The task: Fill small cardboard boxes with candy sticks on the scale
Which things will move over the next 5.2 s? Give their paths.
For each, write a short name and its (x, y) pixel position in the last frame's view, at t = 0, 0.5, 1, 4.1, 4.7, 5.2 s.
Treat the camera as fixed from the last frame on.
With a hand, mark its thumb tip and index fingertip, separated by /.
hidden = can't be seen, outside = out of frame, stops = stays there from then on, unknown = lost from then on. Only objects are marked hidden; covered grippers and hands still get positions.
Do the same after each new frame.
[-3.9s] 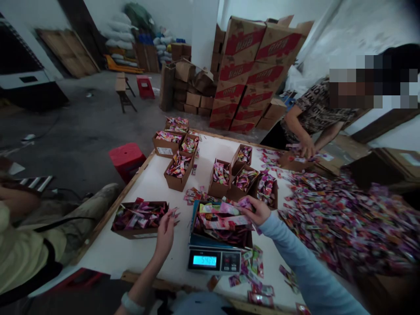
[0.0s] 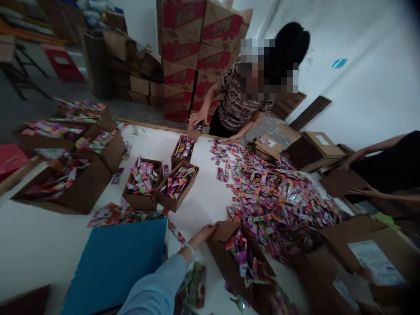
small cardboard box of candy sticks: (241, 261) (112, 278) outside stops
bunch of pink candy sticks: hidden hidden hidden (224, 291) (201, 308) outside

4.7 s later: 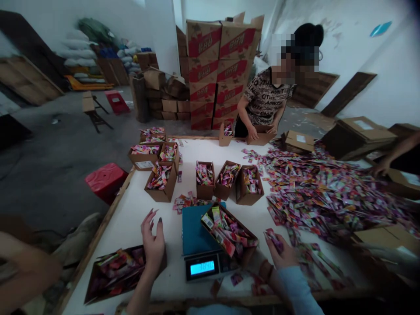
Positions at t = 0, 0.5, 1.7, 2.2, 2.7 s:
bunch of pink candy sticks: (274, 241) (272, 242) (262, 237) (236, 236) (268, 229)
left hand: (160, 221)/(156, 213) (150, 228)/(147, 219) (157, 223)/(153, 215) (180, 223)/(181, 213) (170, 229)/(170, 219)
right hand: (267, 237)/(268, 236) (265, 239)/(266, 236) (256, 235)/(254, 232) (229, 242)/(228, 238) (266, 229)/(269, 223)

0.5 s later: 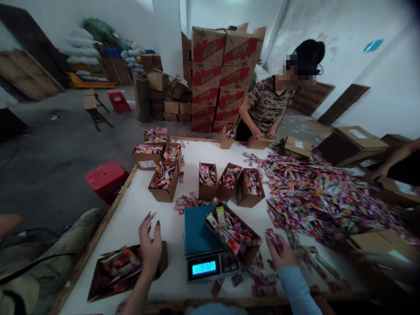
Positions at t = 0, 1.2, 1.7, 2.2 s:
bunch of pink candy sticks: (275, 242) (266, 236) (240, 235) (271, 229)
left hand: (158, 224)/(154, 215) (165, 220)/(161, 212) (187, 221)/(187, 211) (176, 226)/(176, 217)
right hand: (268, 238)/(269, 236) (260, 234)/(257, 232) (233, 241)/(232, 237) (269, 229)/(272, 223)

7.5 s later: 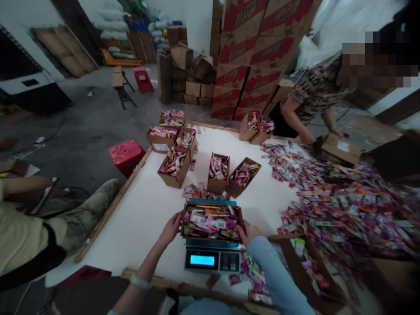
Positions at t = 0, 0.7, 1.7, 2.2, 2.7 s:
left hand: (181, 211)/(184, 212) (173, 213)/(176, 210) (172, 227)/(171, 221) (167, 235)/(165, 230) (167, 236)/(165, 229)
right hand: (240, 225)/(241, 226) (257, 228)/(257, 223) (241, 214)/(236, 200) (252, 279)/(243, 254) (259, 246)/(257, 241)

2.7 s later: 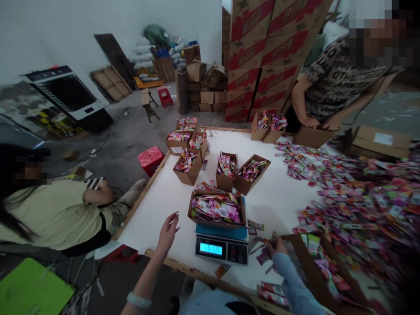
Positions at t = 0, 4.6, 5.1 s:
left hand: (178, 216)/(178, 213) (173, 221)/(175, 210) (162, 230)/(163, 219)
right hand: (268, 240)/(267, 236) (247, 201)/(244, 192) (264, 265)/(260, 256)

